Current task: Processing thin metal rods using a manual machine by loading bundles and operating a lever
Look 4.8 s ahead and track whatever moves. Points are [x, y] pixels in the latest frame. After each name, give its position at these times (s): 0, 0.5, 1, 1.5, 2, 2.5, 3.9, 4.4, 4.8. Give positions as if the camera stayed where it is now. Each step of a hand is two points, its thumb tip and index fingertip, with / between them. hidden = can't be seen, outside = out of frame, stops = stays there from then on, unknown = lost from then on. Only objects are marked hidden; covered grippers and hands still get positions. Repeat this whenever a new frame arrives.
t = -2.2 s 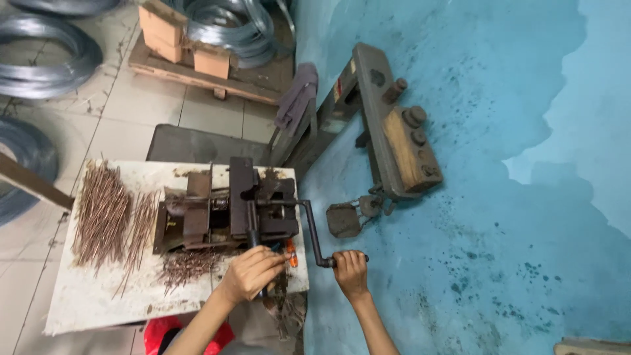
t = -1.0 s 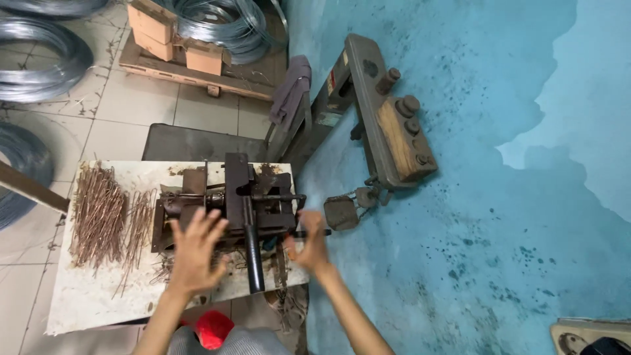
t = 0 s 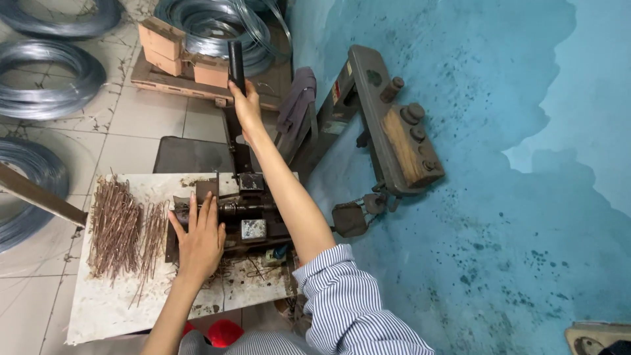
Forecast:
metal hand crank: [294, 225] [311, 216] [311, 218] [317, 207] [313, 206] [315, 212] stops
thin copper rod: hidden hidden hidden hidden hidden hidden [164, 199] [230, 207] [226, 207]
left hand: [224, 222]/[215, 199] [223, 228]/[215, 200] [225, 229]/[218, 200] [227, 224]/[214, 191] [193, 235]/[179, 215] [151, 261]/[141, 258] [149, 202]/[148, 205] [188, 217]/[181, 211] [186, 216]/[181, 210]
right hand: [229, 79]/[239, 76] [308, 183]/[307, 193] [311, 197]/[307, 206] [325, 192]/[322, 196] [311, 196]/[321, 190] [202, 246]/[201, 239] [212, 230]/[211, 222] [274, 203]/[271, 201] [268, 204]/[266, 203]

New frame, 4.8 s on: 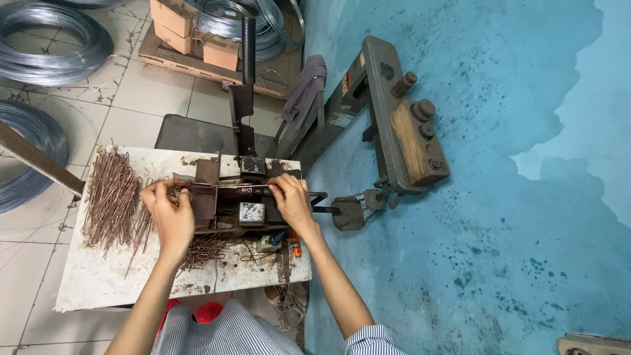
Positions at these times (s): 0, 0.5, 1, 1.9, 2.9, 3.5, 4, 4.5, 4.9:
metal hand crank: [317, 201] [317, 201] [317, 201] [317, 201] [318, 198] [306, 205] [320, 162] [311, 194] [317, 213]
thin copper rod: [227, 186] [225, 188] [226, 191] [214, 201] [218, 201] [217, 202] [218, 202] [221, 208] [221, 208]
left hand: [186, 192]/[181, 185] [194, 202]/[206, 181] [203, 213]/[214, 186] [211, 208]/[212, 184] [218, 214]/[223, 189] [219, 213]/[214, 182] [219, 211]/[215, 185] [219, 178]/[198, 156] [250, 99]/[221, 76]
right hand: [269, 187]/[267, 186] [249, 192]/[251, 189] [250, 208]/[247, 204] [224, 236]/[222, 212] [315, 190]/[316, 195] [306, 189]/[302, 210] [308, 187]/[306, 175] [309, 189]/[306, 208] [305, 184]/[311, 180]

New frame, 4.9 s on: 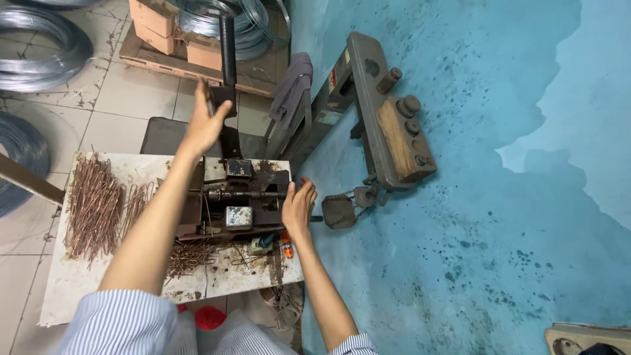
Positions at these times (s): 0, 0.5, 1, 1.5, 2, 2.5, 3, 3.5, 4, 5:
black-handled machine lever: [228, 51] [245, 102] [247, 249] [244, 234] [246, 232] [247, 230] stops
metal hand crank: [308, 213] [309, 209] [306, 208] [294, 203] [306, 225] [302, 167] [297, 222] [310, 177] [295, 201] [299, 169]
left hand: [234, 101]/[203, 77] [275, 122]/[243, 88] [266, 264]/[264, 261] [295, 281]/[280, 260] [292, 274]/[281, 259] [291, 269]/[283, 255] [287, 265]/[277, 258] [285, 265]/[276, 260] [283, 258]/[277, 256] [282, 257]/[274, 263]
right hand: [294, 184]/[300, 179] [293, 183]/[295, 182] [297, 183]/[296, 184] [298, 223]/[295, 207] [329, 247]/[328, 246] [322, 152]/[316, 123] [313, 252]/[307, 244] [334, 157]/[340, 148] [302, 216]/[296, 205] [306, 159]/[310, 133]

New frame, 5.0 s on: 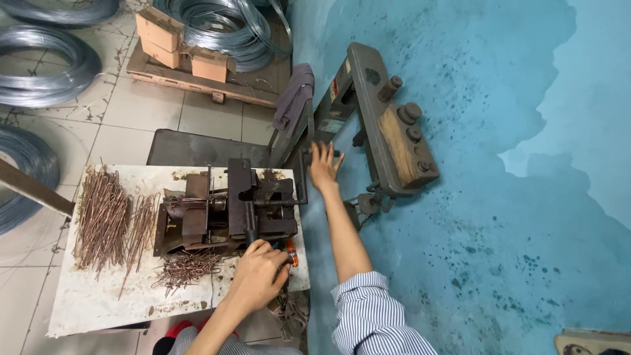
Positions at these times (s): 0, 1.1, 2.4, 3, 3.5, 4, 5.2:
black-handled machine lever: [251, 235] [254, 238] [253, 236] [252, 237] [251, 238] [253, 241] [237, 62]
metal hand crank: [303, 177] [320, 191] [320, 193] [303, 177] [299, 188] [303, 213] hidden
left hand: [288, 265]/[280, 271] [290, 270]/[288, 265] [290, 266]/[284, 268] [289, 266]/[283, 270] [288, 266]/[284, 269] [287, 269]/[286, 267] [213, 217]/[205, 192]
right hand: [310, 167]/[314, 141] [347, 181]/[354, 175] [352, 177]/[356, 182] [326, 163]/[318, 145] [312, 176]/[306, 164] [311, 233]/[304, 220] [232, 80]/[244, 68]

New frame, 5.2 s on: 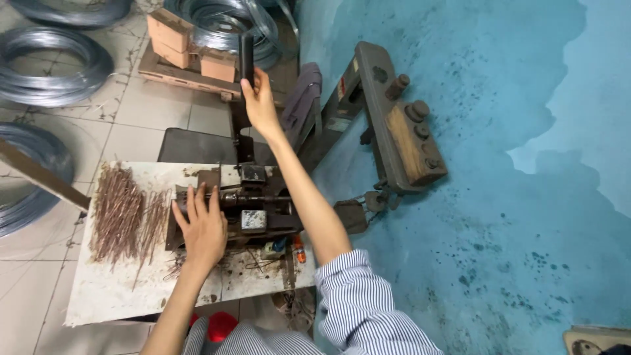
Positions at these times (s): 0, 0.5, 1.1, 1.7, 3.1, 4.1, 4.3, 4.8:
metal hand crank: hidden [309, 209] [308, 213] [322, 201] [318, 208] stops
thin copper rod: hidden hidden hidden hidden hidden [131, 216] [142, 183] [225, 205]
left hand: [222, 213]/[215, 188] [222, 218]/[216, 190] [220, 217]/[214, 192] [219, 213]/[204, 186] [150, 264]/[146, 254] [137, 216]/[133, 211] [144, 195]/[138, 189] [221, 217]/[222, 212]
right hand: [241, 79]/[253, 67] [286, 131]/[286, 126] [311, 189]/[305, 204] [325, 189]/[327, 189] [229, 208]/[230, 193] [233, 207]/[231, 196] [204, 216]/[204, 198] [261, 202]/[255, 202]

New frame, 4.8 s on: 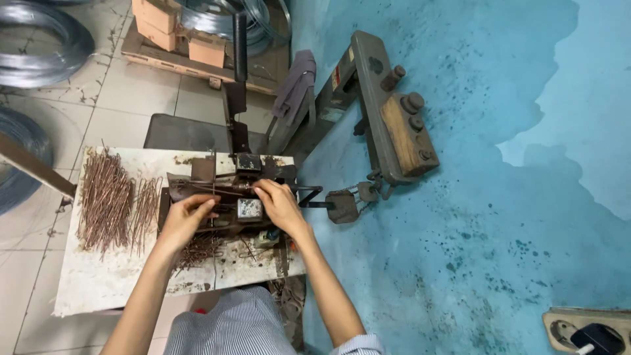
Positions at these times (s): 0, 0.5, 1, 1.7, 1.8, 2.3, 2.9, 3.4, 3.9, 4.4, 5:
thin copper rod: [219, 191] [227, 184] [231, 185] [224, 184] [225, 183] [225, 183] [226, 185] [228, 182] [224, 184] stops
left hand: [214, 203]/[215, 199] [185, 203]/[193, 197] [190, 197]/[199, 191] [181, 194]/[179, 184] [179, 192]/[180, 182] [183, 189]/[182, 183] [184, 190]/[183, 184] [182, 192]/[182, 186] [182, 190]/[181, 185] [200, 199]/[207, 189] [199, 209]/[210, 191]
right hand: [256, 188]/[249, 189] [264, 185]/[263, 187] [262, 186]/[261, 181] [254, 183]/[254, 178] [254, 182]/[253, 178] [259, 184]/[258, 182] [261, 183]/[261, 181] [268, 177]/[268, 174] [261, 182]/[261, 179] [244, 189]/[246, 187] [244, 189]/[246, 187]

